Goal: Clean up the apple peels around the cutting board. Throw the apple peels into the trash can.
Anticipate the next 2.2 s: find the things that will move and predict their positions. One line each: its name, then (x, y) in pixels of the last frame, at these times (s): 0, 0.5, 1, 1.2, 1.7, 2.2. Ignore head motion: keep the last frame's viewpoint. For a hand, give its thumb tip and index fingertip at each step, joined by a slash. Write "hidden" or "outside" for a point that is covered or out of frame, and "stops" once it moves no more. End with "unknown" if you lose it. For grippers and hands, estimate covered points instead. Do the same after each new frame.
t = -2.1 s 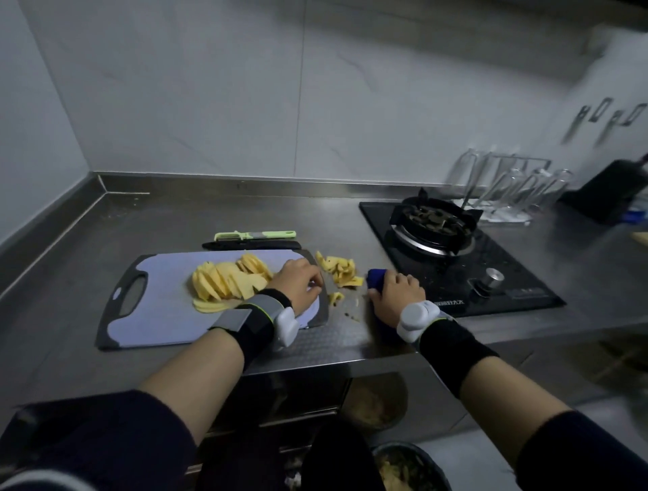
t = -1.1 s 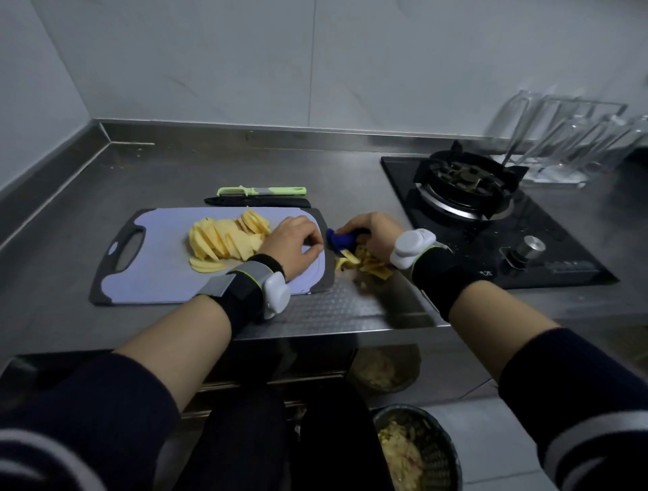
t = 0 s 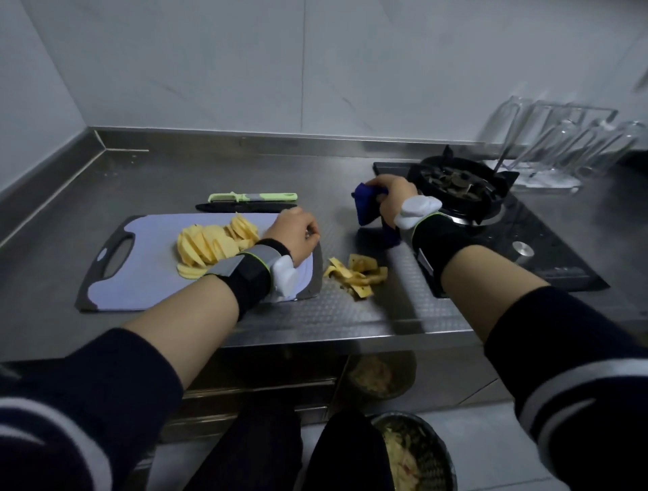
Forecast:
blue cloth: (371, 208) (328, 232) (333, 231) (345, 236) (369, 242) (369, 242)
left hand: (316, 233)/(314, 236) (307, 226)/(308, 226) (312, 225)/(311, 226) (327, 228)/(326, 230) (419, 280)/(408, 277) (445, 414)/(438, 417)
right hand: (391, 200)/(369, 188) (349, 229)/(332, 225) (341, 240)/(335, 227) (360, 237)/(346, 229) (454, 277)/(443, 275) (498, 419)/(509, 418)

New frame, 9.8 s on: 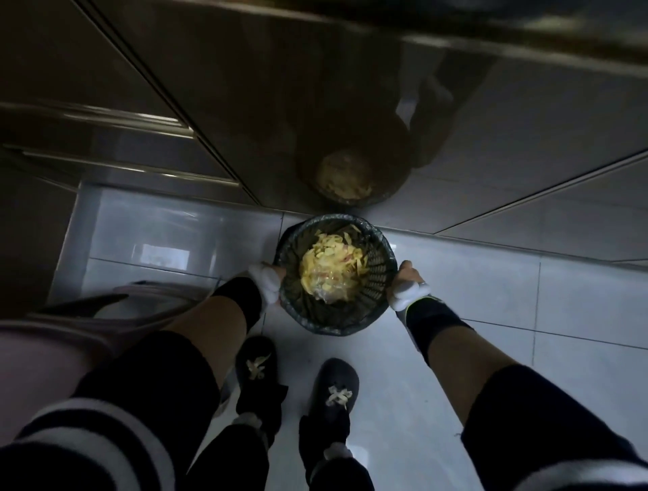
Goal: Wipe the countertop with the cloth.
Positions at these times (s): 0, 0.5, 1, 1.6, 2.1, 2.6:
left hand: (285, 273)/(280, 275) (222, 283)/(220, 282) unknown
right hand: (394, 291)/(403, 275) (376, 269)/(395, 234) unknown

